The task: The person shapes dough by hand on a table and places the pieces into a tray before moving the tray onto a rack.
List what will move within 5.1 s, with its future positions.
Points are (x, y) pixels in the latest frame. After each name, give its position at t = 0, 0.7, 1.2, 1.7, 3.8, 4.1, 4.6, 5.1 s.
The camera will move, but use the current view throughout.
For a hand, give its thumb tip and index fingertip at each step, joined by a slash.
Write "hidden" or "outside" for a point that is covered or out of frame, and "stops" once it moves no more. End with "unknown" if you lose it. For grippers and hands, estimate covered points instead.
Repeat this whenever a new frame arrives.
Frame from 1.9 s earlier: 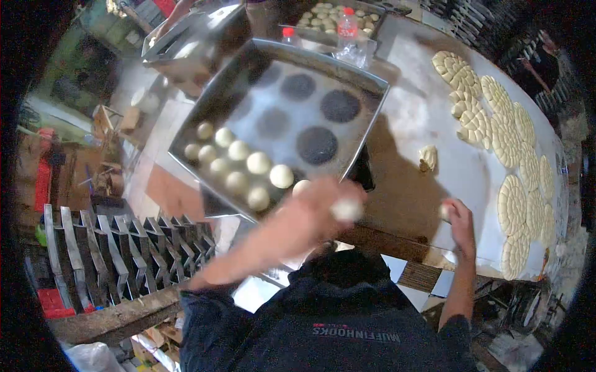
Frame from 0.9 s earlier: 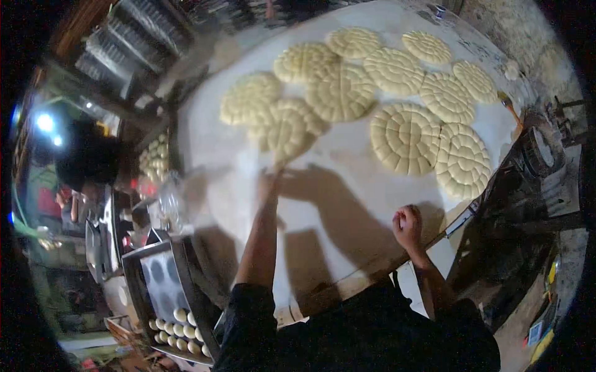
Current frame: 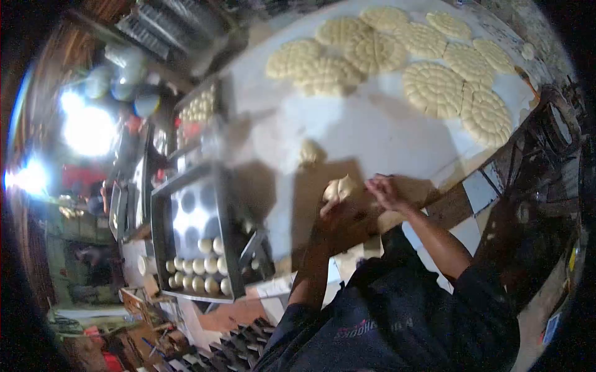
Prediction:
dough ball: (335, 191) (294, 213) (300, 222) (287, 217) hidden (202, 227) stops
dough ball: (348, 186) (417, 171) (412, 154) (405, 133) hidden hidden (215, 224) (215, 224)
dough ball: hidden hidden hidden hidden hidden (270, 144) (295, 218) (288, 231)
dough ball: hidden hidden hidden hidden hidden hidden (327, 198) (408, 173)
left hand: (334, 187)/(335, 182) (309, 199)/(295, 192) (329, 207)/(325, 199) (284, 208)/(282, 201) (280, 85)/(282, 88) (259, 142)/(263, 139) (286, 214)/(293, 203) (290, 217)/(290, 210)
right hand: (368, 180)/(371, 179) (411, 156)/(416, 153) (404, 145)/(404, 141) (394, 123)/(395, 121) (416, 158)/(418, 155) (414, 149)/(417, 148) (322, 197)/(327, 185) (399, 159)/(402, 157)

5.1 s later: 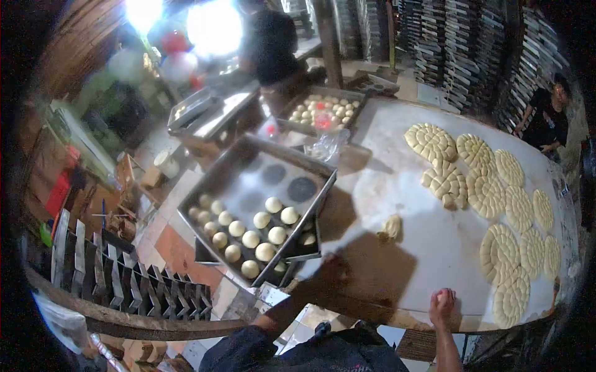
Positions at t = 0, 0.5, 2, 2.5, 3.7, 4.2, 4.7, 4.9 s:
dough ball: (333, 270) (355, 281) (247, 211) hidden (245, 211) stops
dough ball: (440, 299) (433, 301) (265, 198) hidden (257, 201) stops
dough ball: hidden hidden hidden hidden (375, 229) (341, 260) (335, 257) (378, 256)
dough ball: hidden hidden hidden hidden hidden (372, 268) (443, 304) (432, 277)
left hand: (346, 263)/(348, 257) (364, 275)/(366, 266) (248, 216)/(251, 200) (324, 189)/(340, 153) (370, 221)/(381, 219) (339, 259)/(337, 251) (350, 267)/(346, 252) (387, 263)/(382, 252)
right hand: (444, 286)/(446, 286) (431, 289)/(433, 286) (260, 198)/(257, 183) (405, 243)/(407, 242) (453, 283)/(454, 285) (374, 268)/(385, 265) (447, 292)/(451, 292) (438, 270)/(442, 270)

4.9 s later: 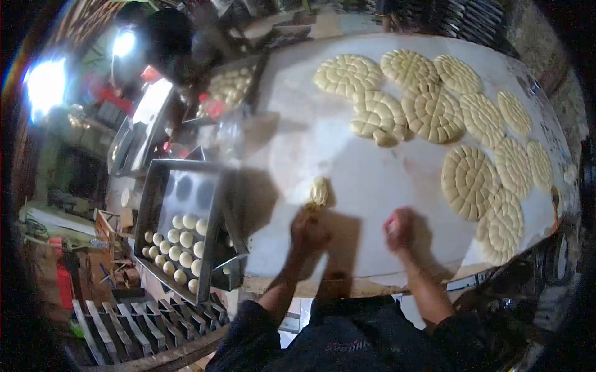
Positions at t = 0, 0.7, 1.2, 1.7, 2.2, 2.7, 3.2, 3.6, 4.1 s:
dough ball: (311, 231) (286, 252) (296, 261) (165, 229) hidden hidden hidden (164, 230) (164, 230)
dough ball: (391, 229) (411, 234) (414, 224) (186, 206) hidden hidden hidden (170, 215) (170, 215)
dough ball: hidden hidden hidden hidden hidden (373, 135) (362, 139) (338, 223) (283, 250)
dough ball: hidden hidden hidden hidden hidden hidden hidden (344, 243) (382, 254)
left hand: (325, 233)/(317, 223) (298, 237)/(297, 232) (308, 259)/(307, 246) (169, 231)/(164, 218) (171, 213)/(158, 185) (374, 127)/(368, 136) (375, 141)/(356, 137) (324, 225)/(334, 216) (280, 247)/(284, 244)
right hand: (392, 223)/(397, 221) (410, 221)/(412, 219) (399, 220)/(400, 218) (165, 221)/(156, 208) (269, 201)/(274, 201) (432, 238)/(434, 242) (437, 234)/(440, 239) (349, 240)/(353, 237) (383, 247)/(391, 245)

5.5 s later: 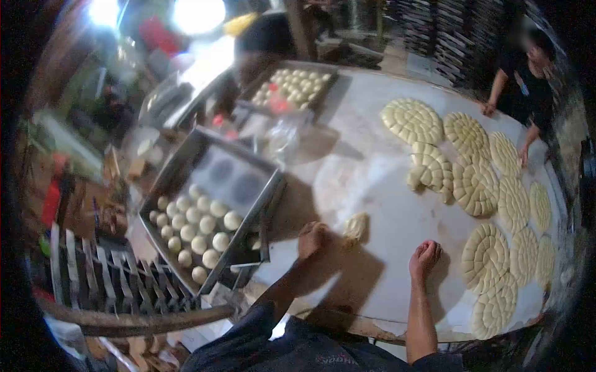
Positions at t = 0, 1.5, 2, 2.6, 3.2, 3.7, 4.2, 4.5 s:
dough ball: (318, 232) hidden hidden (176, 195) stops
dough ball: (426, 251) hidden hidden (169, 189) stops
dough ball: hidden hidden (408, 175) (358, 269) (281, 286) (331, 284) (314, 267) (307, 237)
dough ball: hidden hidden hidden (386, 295) (408, 306) (383, 301) (400, 291) (425, 255)
left hand: (327, 236)/(327, 231) (386, 206)/(401, 183) (413, 160)/(410, 166) (356, 268)/(360, 264) (298, 286)/(301, 272) (341, 285)/(344, 275) (321, 256)/(322, 251) (314, 229)/(315, 221)
right hand: (419, 247)/(422, 245) (406, 267)/(409, 268) (449, 298)/(450, 299) (389, 289)/(392, 289) (418, 294)/(418, 297) (383, 296)/(389, 292) (401, 279)/(405, 278) (424, 244)/(427, 244)

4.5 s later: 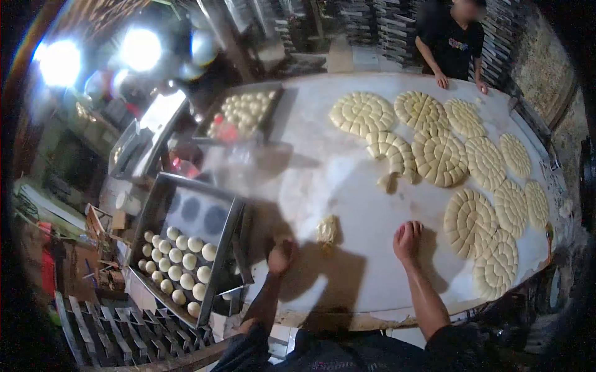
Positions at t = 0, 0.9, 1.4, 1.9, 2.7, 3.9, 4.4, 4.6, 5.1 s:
dough ball: (284, 251) (292, 294) (323, 249) (279, 261) hidden hidden hidden hidden (163, 227)
dough ball: (403, 239) (321, 289) (396, 268) (408, 263) (390, 263) hidden hidden hidden (153, 224)
dough ball: hidden hidden hidden hidden hidden hidden (396, 173) (375, 171) (341, 284)
left hand: (289, 242)/(288, 234) (304, 292)/(309, 281) (335, 244)/(339, 235) (291, 257)/(287, 250) (299, 298)/(303, 290) (280, 215)/(291, 183) (402, 160)/(393, 163) (385, 161)/(383, 163) (338, 282)/(341, 272)
right hand: (400, 229)/(403, 227) (306, 281)/(313, 286) (391, 256)/(398, 261) (407, 259)/(412, 256) (384, 258)/(384, 255) (359, 238)/(362, 238) (432, 275)/(437, 274) (430, 275)/(435, 275) (360, 282)/(362, 278)

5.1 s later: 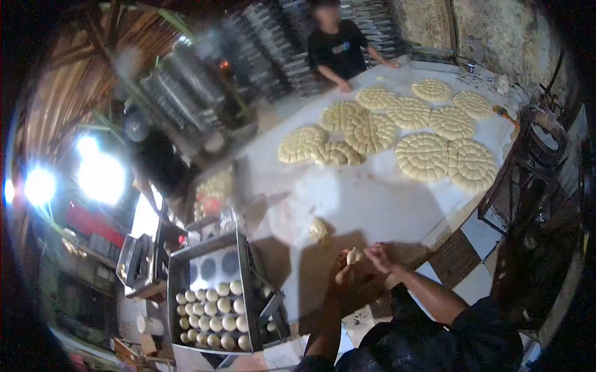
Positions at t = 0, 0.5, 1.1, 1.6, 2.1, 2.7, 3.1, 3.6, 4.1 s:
dough ball: (352, 257) (313, 302) (304, 295) (297, 289) (314, 292) (315, 286) (315, 244) (297, 275) (296, 275)
dough ball: (365, 254) (408, 233) (401, 226) (391, 206) (386, 224) (328, 273) (388, 215) (395, 204) (384, 198)
left hand: (348, 256)/(346, 248) (322, 291)/(319, 288) (323, 281)/(317, 275) (310, 272)/(305, 270) (322, 283)/(323, 280) (323, 275)/(320, 267) (325, 232)/(315, 226) (304, 265)/(300, 262) (295, 268)/(296, 263)
right hand: (367, 248)/(368, 246) (400, 225)/(403, 225) (395, 231)/(394, 225) (381, 210)/(381, 206) (377, 226)/(377, 225) (317, 267)/(324, 268) (374, 212)/(384, 213) (388, 208)/(390, 202) (379, 198)/(378, 194)

